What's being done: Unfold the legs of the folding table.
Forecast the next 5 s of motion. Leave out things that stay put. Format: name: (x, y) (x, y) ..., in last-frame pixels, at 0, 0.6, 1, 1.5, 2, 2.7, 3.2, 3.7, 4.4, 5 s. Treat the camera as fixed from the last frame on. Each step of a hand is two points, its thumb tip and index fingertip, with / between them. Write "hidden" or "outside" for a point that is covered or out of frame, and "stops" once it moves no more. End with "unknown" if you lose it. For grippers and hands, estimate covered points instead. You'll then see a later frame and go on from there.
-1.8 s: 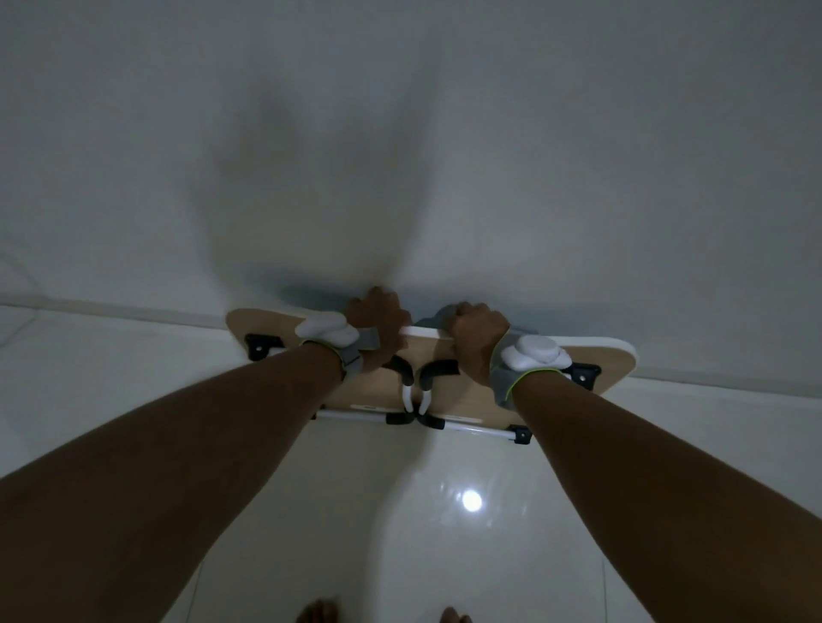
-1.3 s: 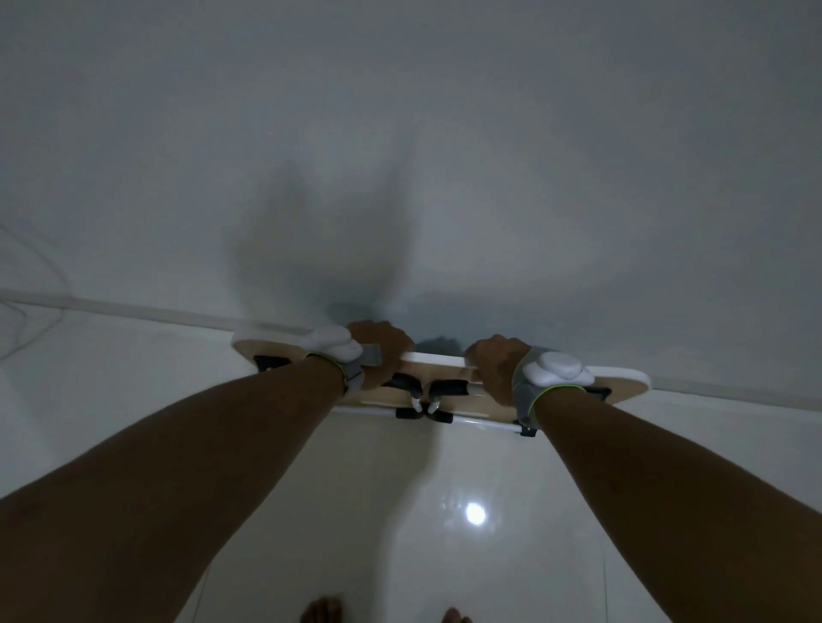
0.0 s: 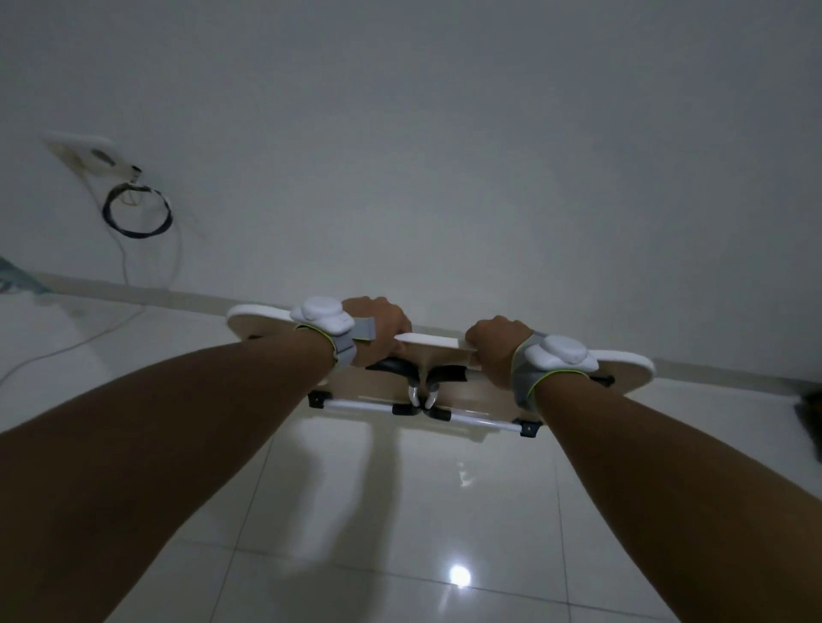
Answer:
blue-topped folding lap table: (429, 379) (433, 570) outside outside outside outside outside outside outside outside
left hand: (408, 343)/(400, 344) (408, 535)/(384, 518) outside outside outside outside outside outside outside outside
right hand: (474, 358)/(473, 342) (506, 540)/(497, 515) outside outside outside outside outside outside outside outside

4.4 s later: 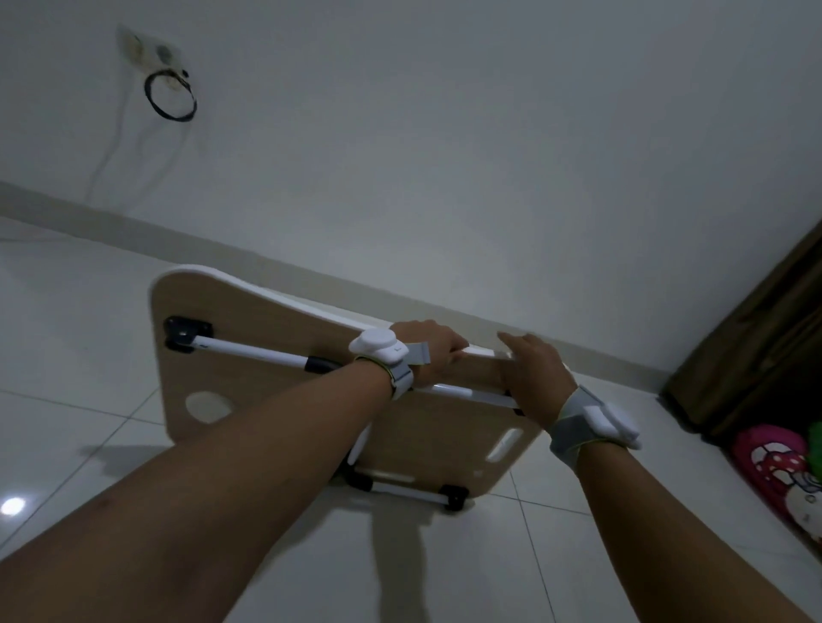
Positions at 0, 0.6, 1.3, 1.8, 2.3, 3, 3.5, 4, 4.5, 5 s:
blue-topped folding lap table: (360, 401) (349, 404) (346, 397) (346, 397) (347, 396) (352, 398) (355, 401) (373, 406) stops
left hand: (462, 348)/(454, 352) (456, 338)/(449, 345) (463, 335)/(461, 329) (462, 333)/(457, 330) (462, 332)/(460, 328) (462, 332)/(459, 328) (461, 339)/(456, 335) (379, 324)/(362, 325) (298, 304)/(284, 298) (299, 308)/(288, 303)
right hand: (506, 374)/(498, 336) (446, 377)/(448, 383) (458, 413)/(482, 395) (480, 437)/(494, 400) (508, 460)/(498, 372) (513, 374)/(510, 361) (474, 362)/(461, 344) (476, 368)/(466, 338) (458, 361)/(465, 352) (363, 350)/(370, 325)

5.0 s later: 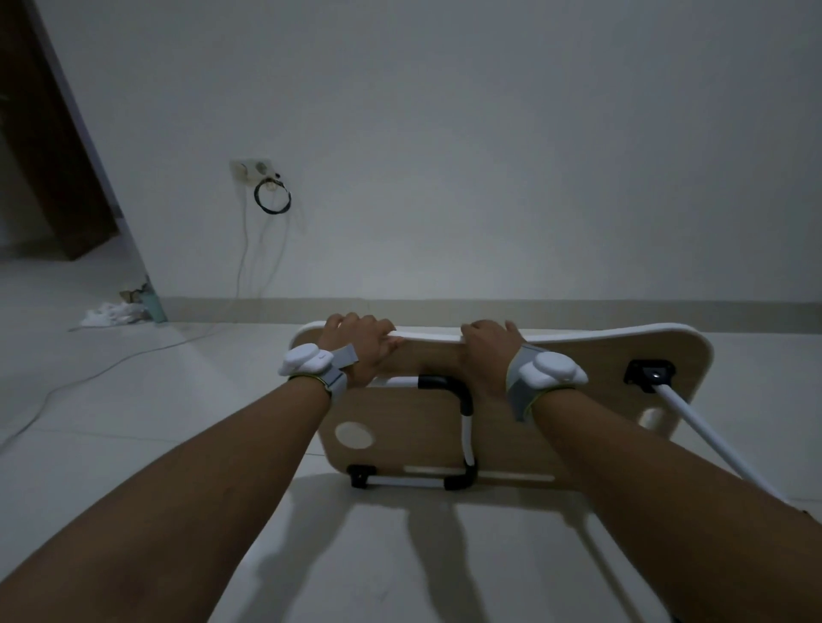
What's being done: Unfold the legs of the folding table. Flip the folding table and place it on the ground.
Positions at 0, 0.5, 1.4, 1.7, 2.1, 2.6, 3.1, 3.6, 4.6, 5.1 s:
left hand: (398, 333)/(389, 331) (432, 379)/(427, 365) (407, 437)/(385, 432) (397, 444)/(369, 432) (385, 444)/(356, 426) (334, 466)/(321, 412) (265, 461)/(304, 399) (362, 382)/(349, 347) (458, 331)/(442, 328) (453, 356)/(449, 329)
right hand: (463, 356)/(464, 333) (464, 360)/(468, 339) (479, 344)/(471, 342) (478, 344)/(471, 341) (478, 344)/(472, 343) (477, 337)/(471, 334) (477, 333)/(469, 328) (478, 340)/(467, 328) (535, 340)/(530, 313) (560, 348)/(564, 341)

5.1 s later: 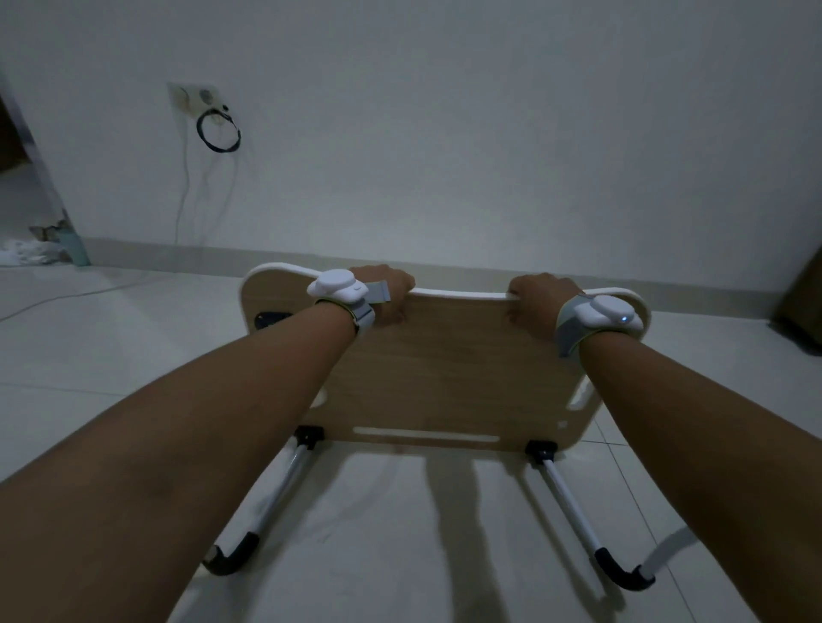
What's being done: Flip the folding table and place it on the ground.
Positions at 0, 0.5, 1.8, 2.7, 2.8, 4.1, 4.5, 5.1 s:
blue-topped folding lap table: (437, 369) (442, 372) (443, 298) (444, 316) (444, 315) (432, 380) (427, 386) (427, 386)
left hand: (407, 310)/(405, 284) (421, 334)/(403, 310) (389, 289)/(390, 294) (393, 316)/(400, 318) (390, 322)/(405, 317) (386, 448)/(403, 398) (439, 481)/(444, 464) (378, 440)/(396, 471)
right hand: (510, 308)/(514, 303) (523, 345)/(533, 320) (527, 307)/(510, 300) (515, 340)/(496, 332) (521, 345)/(500, 335) (523, 462)/(505, 412) (461, 436)/(450, 409) (467, 492)/(467, 485)

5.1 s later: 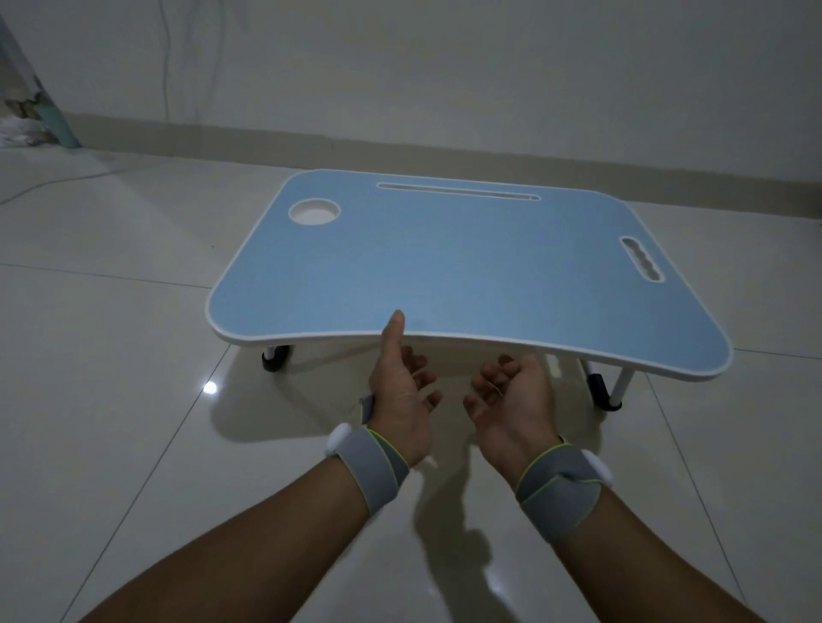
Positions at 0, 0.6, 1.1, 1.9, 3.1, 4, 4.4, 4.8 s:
blue-topped folding lap table: (462, 257) (470, 257) (469, 233) outside outside (474, 74) (472, 92) (471, 107)
left hand: (407, 312)/(423, 346) (352, 279)/(370, 272) (368, 259)/(373, 240) (321, 16)/outside (406, 7)/outside (410, 102)/(412, 94) (413, 117)/(414, 111) (414, 131)/(415, 125)
right hand: (497, 367)/(498, 360) (570, 294)/(551, 303) (549, 267)/(533, 259) (529, 16)/(517, 18) (546, 14)/(539, 8) (518, 107)/(509, 106) (513, 123)/(504, 121) (509, 136)/(503, 134)

